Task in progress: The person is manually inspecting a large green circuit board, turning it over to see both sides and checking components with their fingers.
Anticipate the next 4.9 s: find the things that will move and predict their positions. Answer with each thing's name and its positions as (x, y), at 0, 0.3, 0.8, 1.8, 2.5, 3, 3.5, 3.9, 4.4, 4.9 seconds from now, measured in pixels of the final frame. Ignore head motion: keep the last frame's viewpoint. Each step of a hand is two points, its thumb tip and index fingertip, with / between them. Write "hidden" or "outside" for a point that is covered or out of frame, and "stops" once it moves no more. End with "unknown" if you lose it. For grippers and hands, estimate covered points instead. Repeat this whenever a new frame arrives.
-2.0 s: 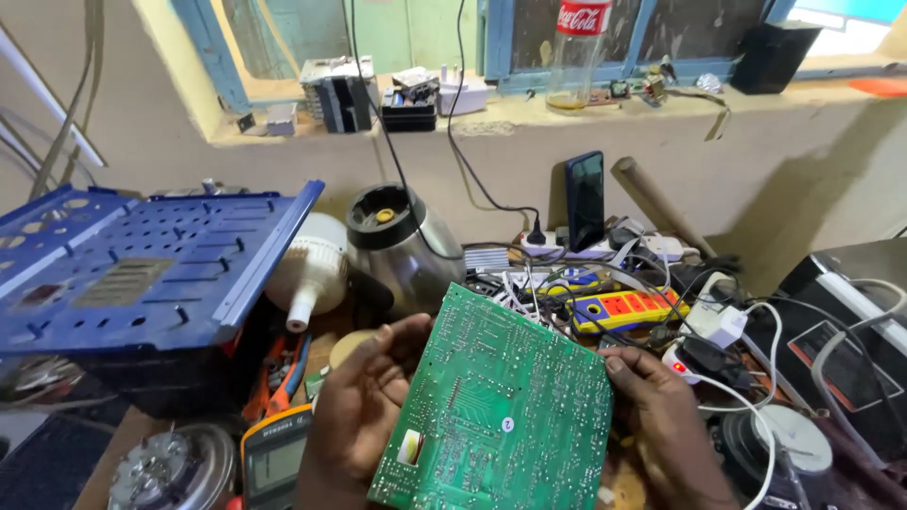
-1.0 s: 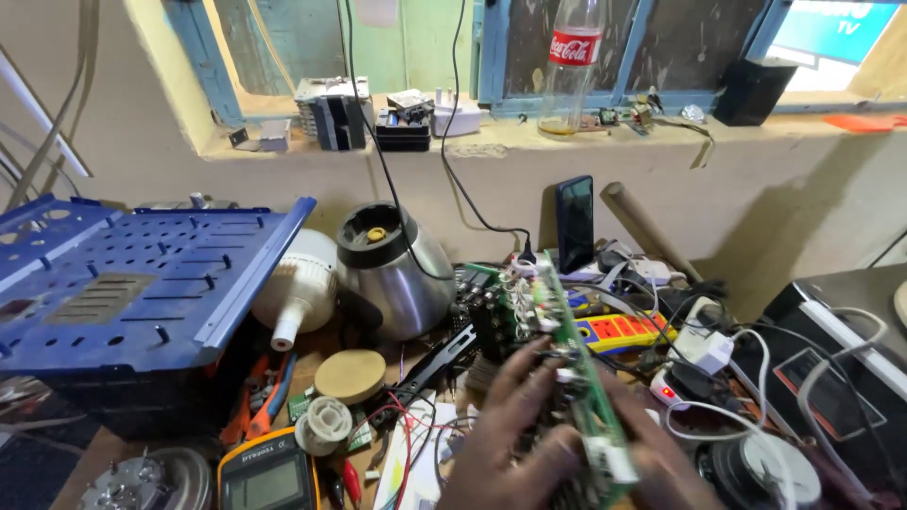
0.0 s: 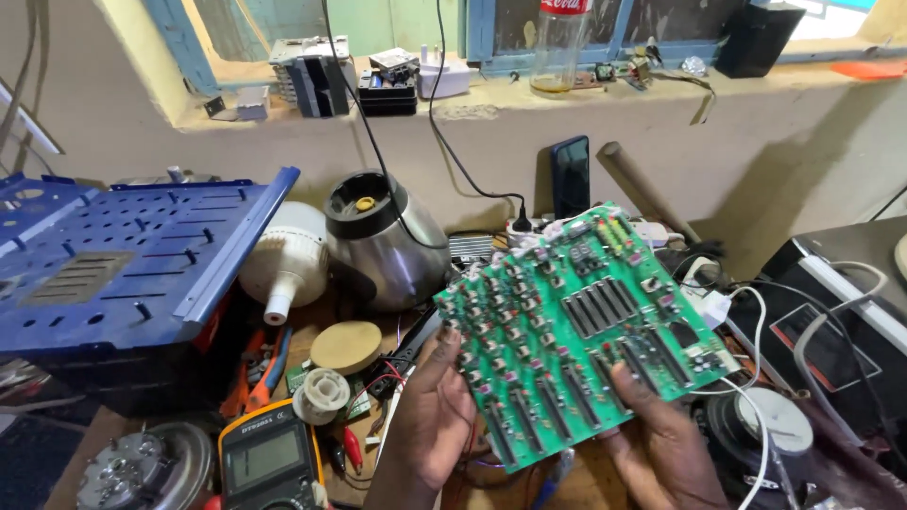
large green circuit board: (581, 337) (513, 351) (509, 391) (517, 404) (514, 402) (514, 406) (521, 404) stops
left hand: (455, 333)/(471, 313) (422, 342)/(417, 313) (435, 361)/(433, 329) (444, 373)/(440, 346) (444, 373)/(441, 346) (443, 374)/(421, 343) (443, 375)/(444, 351) (445, 376)/(432, 339) (444, 373)/(443, 346) (446, 366)/(448, 347)
right hand: (620, 365)/(623, 329) (621, 366)/(589, 337) (569, 374)/(577, 325) (577, 398)/(551, 394) (542, 404)/(530, 382) (541, 409)/(547, 403) (574, 360)/(570, 336) (558, 340)/(579, 312) (563, 341)/(587, 308) (553, 341)/(576, 305)

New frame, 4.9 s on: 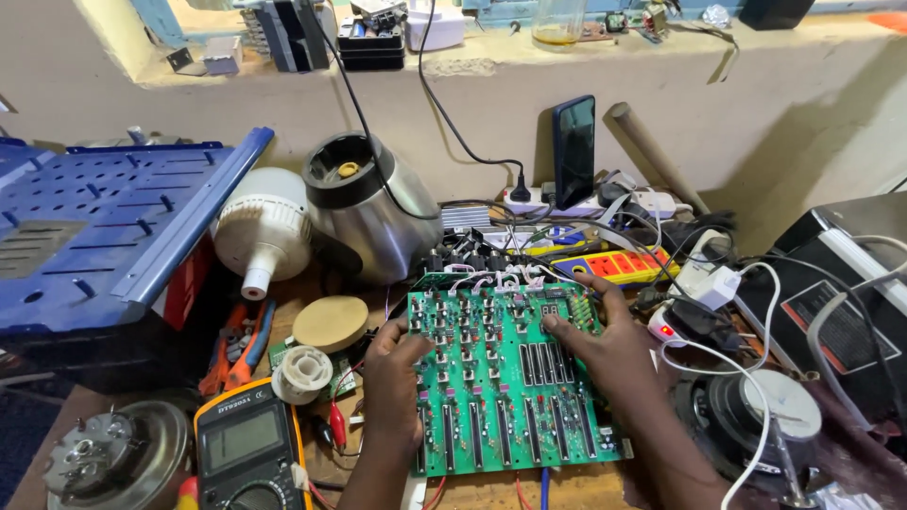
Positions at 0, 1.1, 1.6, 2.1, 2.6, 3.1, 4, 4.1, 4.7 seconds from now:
large green circuit board: (513, 378) (511, 379) (513, 379) (507, 378) (507, 379) (506, 379) (506, 378) (501, 378) (489, 384)
left hand: (431, 343)/(434, 323) (420, 329)/(430, 323) (421, 330)/(431, 326) (419, 329)/(426, 325) (414, 326)/(409, 313) (412, 327)/(412, 316) (415, 330)/(411, 342) (412, 331)/(408, 340) (403, 334)/(406, 339)
right hand: (545, 318)/(572, 279) (551, 320)/(572, 276) (549, 320)/(570, 278) (555, 342)/(570, 270) (550, 365)/(554, 280) (536, 370)/(553, 282) (548, 321)/(562, 281) (541, 340)/(543, 315) (510, 373)/(510, 357)

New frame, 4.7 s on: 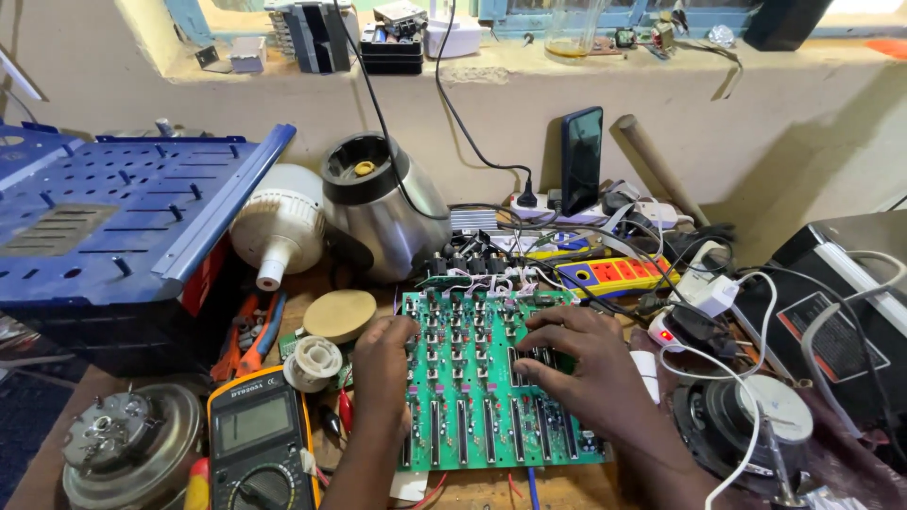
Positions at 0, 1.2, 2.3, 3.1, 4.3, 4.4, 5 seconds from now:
right hand: (516, 369)/(517, 353) (546, 392)/(512, 389) (525, 402)/(493, 397) (493, 439)/(456, 445) (514, 388)/(475, 363) (540, 373)/(502, 342) (566, 353)/(541, 349)

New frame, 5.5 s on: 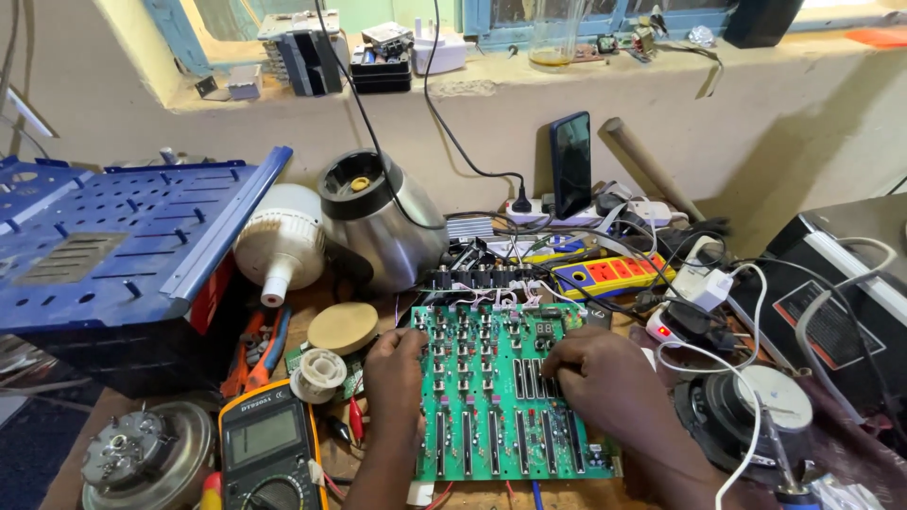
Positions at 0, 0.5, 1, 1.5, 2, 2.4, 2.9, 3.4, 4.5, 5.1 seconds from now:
right hand: (567, 371)/(545, 376) (554, 390)/(525, 390) (525, 392)/(521, 390) (573, 358)/(543, 346) (544, 407)/(555, 381) (568, 409)/(546, 391) (587, 387)/(566, 373) (574, 386)/(568, 363) (563, 387)/(559, 370) (564, 387)/(552, 369)

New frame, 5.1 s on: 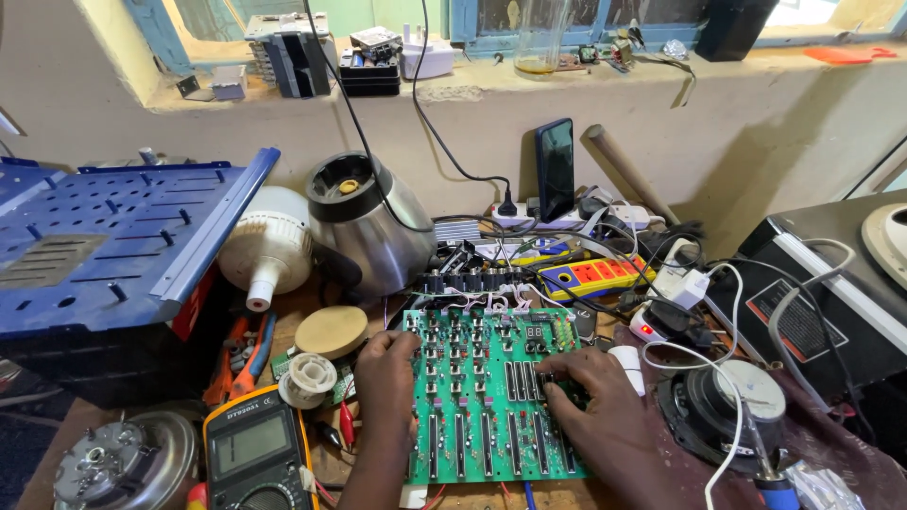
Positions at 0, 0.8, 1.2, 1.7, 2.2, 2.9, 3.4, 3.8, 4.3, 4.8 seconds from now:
right hand: (550, 387)/(538, 370) (535, 381)/(535, 362) (541, 388)/(528, 370) (531, 395)/(527, 360) (524, 385)/(530, 362) (532, 391)/(523, 365) (538, 391)/(521, 375) (529, 389)/(525, 368) (535, 392)/(525, 372) (538, 392)/(533, 375)

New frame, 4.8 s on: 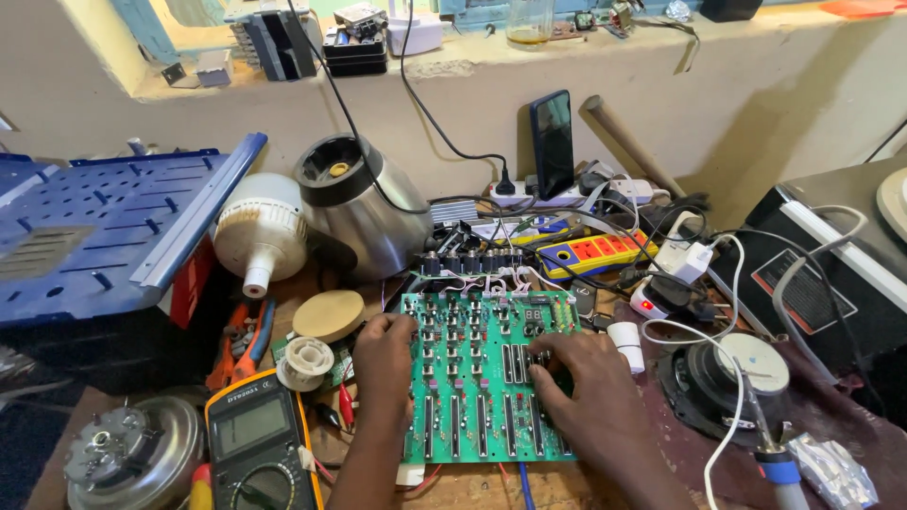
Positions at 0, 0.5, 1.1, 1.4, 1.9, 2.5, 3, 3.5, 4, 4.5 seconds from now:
left hand: (411, 324)/(411, 333) (410, 323)/(412, 332) (411, 321)/(413, 333) (410, 322)/(412, 334) (408, 322)/(412, 332) (410, 322)/(414, 331) (410, 322)/(413, 331) (408, 319)/(401, 319) (498, 373)/(511, 363) (495, 395)/(512, 387)
right hand: (534, 369)/(530, 353) (513, 375)/(526, 349) (509, 363)/(526, 349) (530, 357)/(528, 349) (540, 367)/(523, 356) (557, 378)/(539, 370) (576, 373)/(544, 370) (567, 366)/(547, 349) (531, 387)/(522, 378) (538, 385)/(527, 371)

